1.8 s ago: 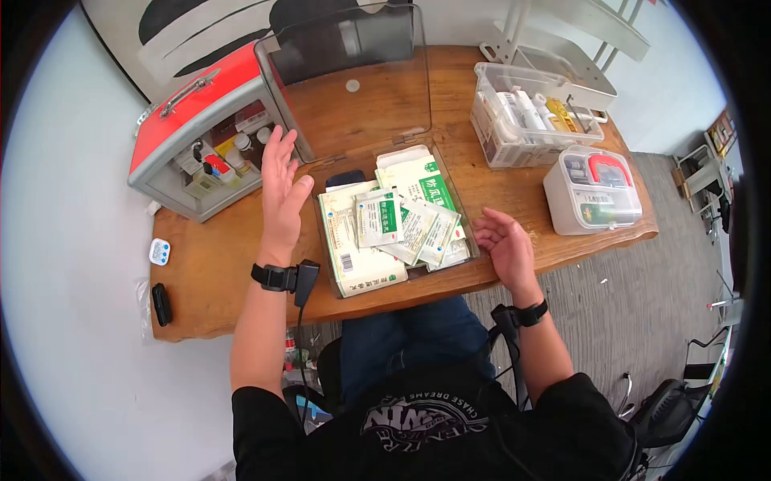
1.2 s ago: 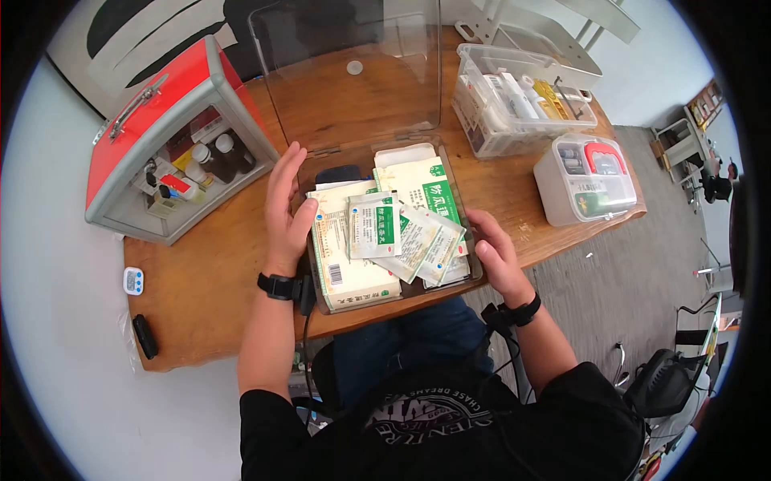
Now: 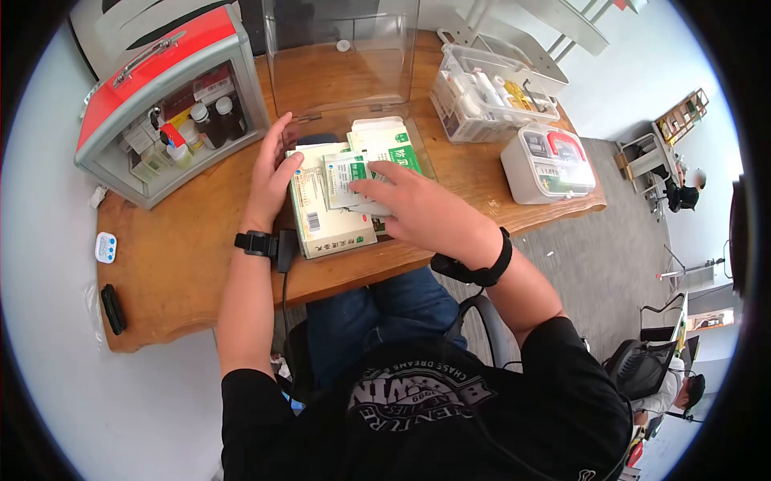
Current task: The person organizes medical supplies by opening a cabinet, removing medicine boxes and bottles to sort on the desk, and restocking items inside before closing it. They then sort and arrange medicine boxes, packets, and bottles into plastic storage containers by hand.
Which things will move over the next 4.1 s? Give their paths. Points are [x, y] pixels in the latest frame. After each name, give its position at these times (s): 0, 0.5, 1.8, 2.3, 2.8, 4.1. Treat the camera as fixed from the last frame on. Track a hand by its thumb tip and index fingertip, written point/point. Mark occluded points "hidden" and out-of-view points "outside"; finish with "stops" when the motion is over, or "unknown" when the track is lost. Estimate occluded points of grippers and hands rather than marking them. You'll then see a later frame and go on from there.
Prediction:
bunch of white and green medicine sachets: [353, 183] [495, 142] [457, 154] [457, 154] hidden hidden
cream and green medicine box with open flap: [388, 152] [388, 152] [388, 145] [404, 178] [443, 165] [466, 219]
right hand: [385, 220]/[355, 186] [497, 157]/[501, 137] [423, 176]/[414, 156] [450, 211]/[442, 195] [455, 211]/[475, 187] [355, 229]/[359, 184]

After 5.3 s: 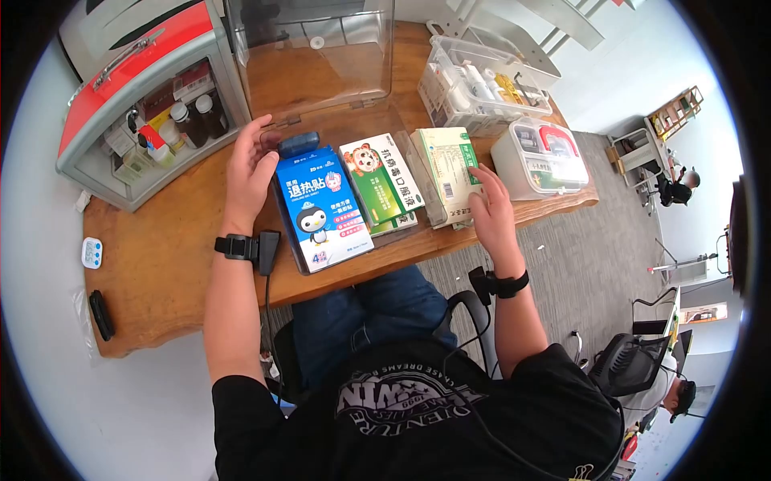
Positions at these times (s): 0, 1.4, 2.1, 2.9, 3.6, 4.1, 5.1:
cream and green medicine box with barcode: [448, 174] [453, 205] stops
green and white medicine box with cartoon bear: [381, 178] [373, 172] [457, 157] [453, 167] stops
green and white medicine box with cartoon bear: [393, 222] [393, 222] [393, 222] [367, 183] [387, 169] [465, 155] [471, 164]
right hand: [478, 195]/[474, 169] [369, 200]/[380, 150] [451, 170]/[467, 144] [355, 207]/[367, 165] [414, 169]/[410, 133] [497, 160]/[490, 145] [326, 220]/[357, 196]

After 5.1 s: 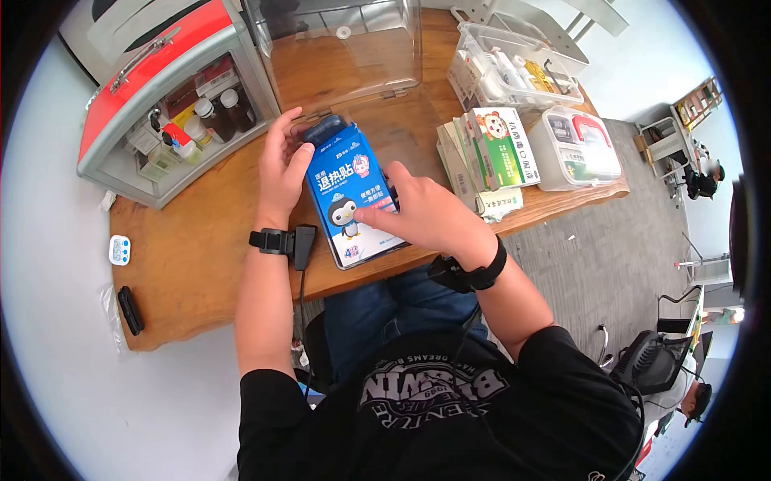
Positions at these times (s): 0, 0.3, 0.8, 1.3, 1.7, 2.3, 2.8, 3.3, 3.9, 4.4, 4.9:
green and white medicine box with cartoon bear: [481, 162] [481, 162] [481, 162] [481, 162] [481, 162] [481, 162] [481, 162] [481, 162] [483, 153] [484, 147] [418, 174]
green and white medicine box with cartoon bear: [504, 148] [504, 148] [504, 148] [504, 148] [504, 148] [504, 148] [504, 148] [504, 148] [494, 143] [496, 140] [437, 151]
blue fever patch boxes with penguin: [355, 196] [356, 197] [400, 159] [526, 179] [511, 198] [526, 189] [434, 149] [348, 190] [352, 195] stops
dark blue earbud case: [323, 130] [323, 130] [323, 130] [323, 130] [323, 130] [376, 163] [325, 171] [264, 182] [258, 189] stops
left hand: [307, 147]/[300, 110] [310, 146]/[307, 115] [302, 146]/[304, 112] [303, 148]/[306, 111] [305, 157]/[302, 122] [365, 174]/[364, 151] [414, 151]/[421, 155] [266, 178]/[269, 174] [261, 186]/[263, 185] stops
right hand: [361, 214]/[392, 188] [366, 224]/[383, 175] [426, 192]/[427, 138] [552, 216]/[524, 174] [546, 218]/[515, 178] [553, 216]/[518, 180] [468, 174]/[453, 136] [367, 202]/[375, 149] [493, 155]/[518, 117] [495, 178]/[518, 134] [460, 214]/[468, 142]

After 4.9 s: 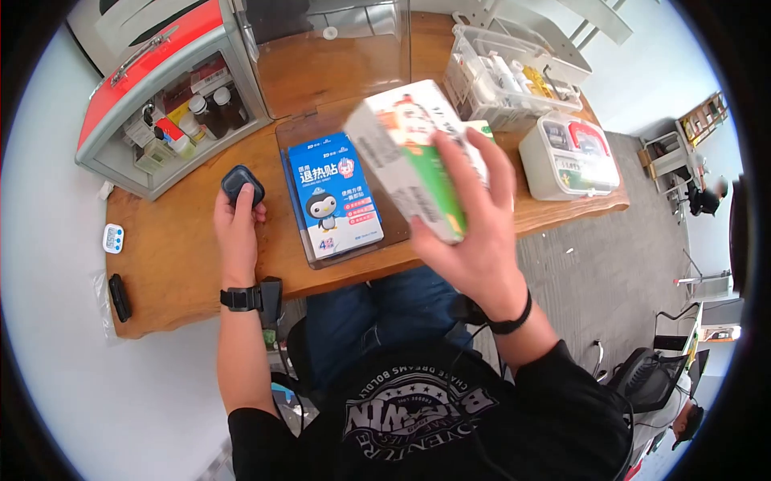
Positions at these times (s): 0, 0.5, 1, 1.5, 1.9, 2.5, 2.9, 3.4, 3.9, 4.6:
cream and green medicine box with open flap: [446, 181] [446, 181] [446, 181] [446, 181] [446, 181] [446, 181] [465, 173] [483, 168] [408, 165] [403, 167]
cream and green medicine box with barcode: [474, 172] [474, 172] [471, 167] [476, 152] [346, 199] stops
green and white medicine box with cartoon bear: [392, 174] [408, 215] [408, 215] [408, 215] [408, 215] [408, 215] [408, 215] [408, 215] hidden hidden
green and white medicine box with cartoon bear: [423, 154] [393, 171] [400, 174] [400, 174] [400, 174] [400, 174] [400, 174] [400, 174] hidden hidden
right hand: [435, 218]/[441, 141] [374, 216]/[396, 168] [460, 206]/[488, 163] [478, 198]/[506, 144] [333, 252]/[350, 199] [421, 213]/[424, 184] [455, 216]/[479, 177] [482, 210]/[501, 171] [396, 221]/[427, 167] [385, 226]/[404, 180]

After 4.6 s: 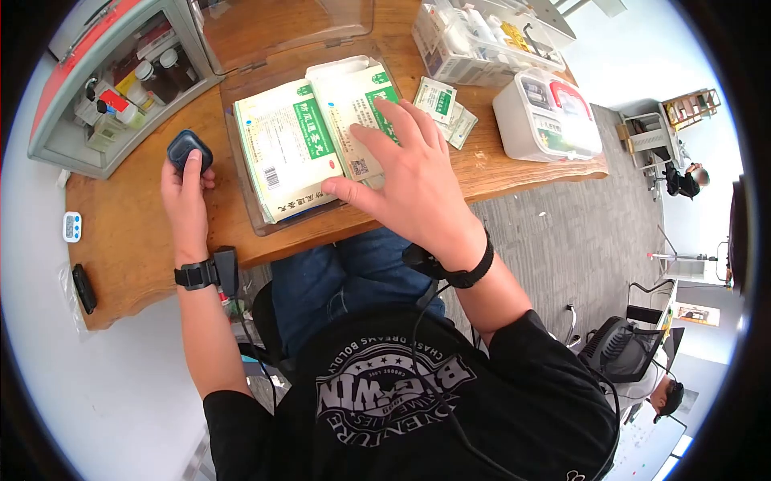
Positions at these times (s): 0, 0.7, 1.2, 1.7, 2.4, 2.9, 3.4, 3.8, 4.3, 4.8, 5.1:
bunch of white and green medicine sachets: [445, 111] [438, 152] [439, 161] [459, 134] [333, 51] [347, 56] stops
cream and green medicine box with open flap: [360, 118] [364, 121] [364, 121] [364, 121] [369, 137] [371, 133] [371, 116] stops
dark blue earbud case: [189, 153] [190, 152] [220, 72] [290, 73] [285, 74] stops
single white and green medicine sachet: [454, 188] [454, 188] [454, 188] [454, 188] [454, 188] [454, 188] [454, 188] [454, 188] [454, 188] [426, 230] [439, 217]
left hand: [194, 151]/[198, 146] [194, 150]/[197, 146] [229, 83]/[222, 64] [278, 101]/[273, 82] [335, 121]/[322, 95] [275, 87]/[287, 64] [247, 46]/[243, 9] outside outside [239, 58]/[255, 27] [236, 51]/[249, 21]
right hand: [339, 183]/[360, 131] [437, 176]/[440, 141] [433, 164]/[457, 140] [455, 139]/[464, 115] [369, 56]/[350, 13] [413, 150]/[409, 104] [387, 204]/[415, 126] [384, 181]/[410, 128] [386, 179]/[408, 129] [423, 240]/[428, 219] [440, 227]/[438, 207]

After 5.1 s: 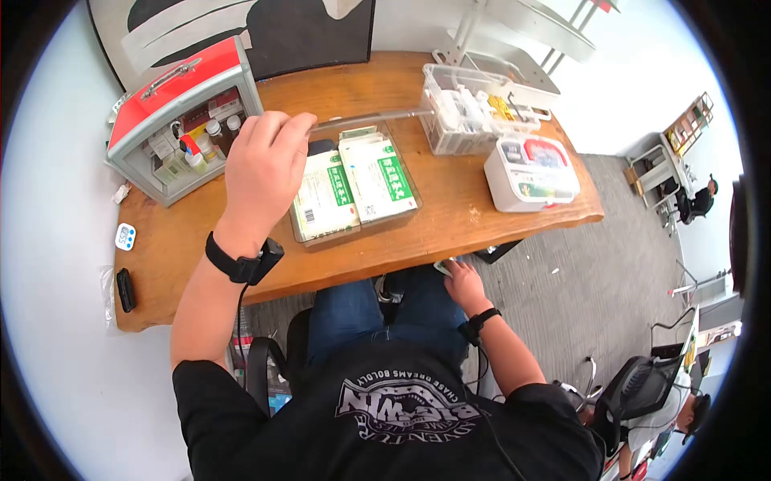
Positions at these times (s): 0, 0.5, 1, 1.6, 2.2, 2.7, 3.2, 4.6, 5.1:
smoky transparent storage box with hinged lid: [353, 184] [342, 175] [347, 172] [330, 98] stops
single white and green medicine sachet: [443, 267] [423, 196] [330, 66] stops
clear plastic bin of medicine bottles and boxes: [475, 112] [475, 112] [475, 112] [475, 112] [475, 112] [466, 114] [401, 179] [344, 176] [344, 176]
left hand: [302, 135]/[310, 119] [296, 106]/[302, 90] [337, 240]/[333, 197] [321, 109]/[316, 101] [341, 116]/[330, 90] [457, 136]/[470, 122] [353, 242]/[367, 226] [289, 213]/[267, 189] [276, 195]/[266, 185]
right hand: [446, 277]/[444, 261] [419, 191]/[417, 172] [446, 190]/[441, 187] [438, 194]/[433, 190] [499, 169]/[491, 164] [525, 174]/[493, 162] [499, 167]/[478, 160] [420, 167]/[428, 140] [419, 163]/[426, 147]

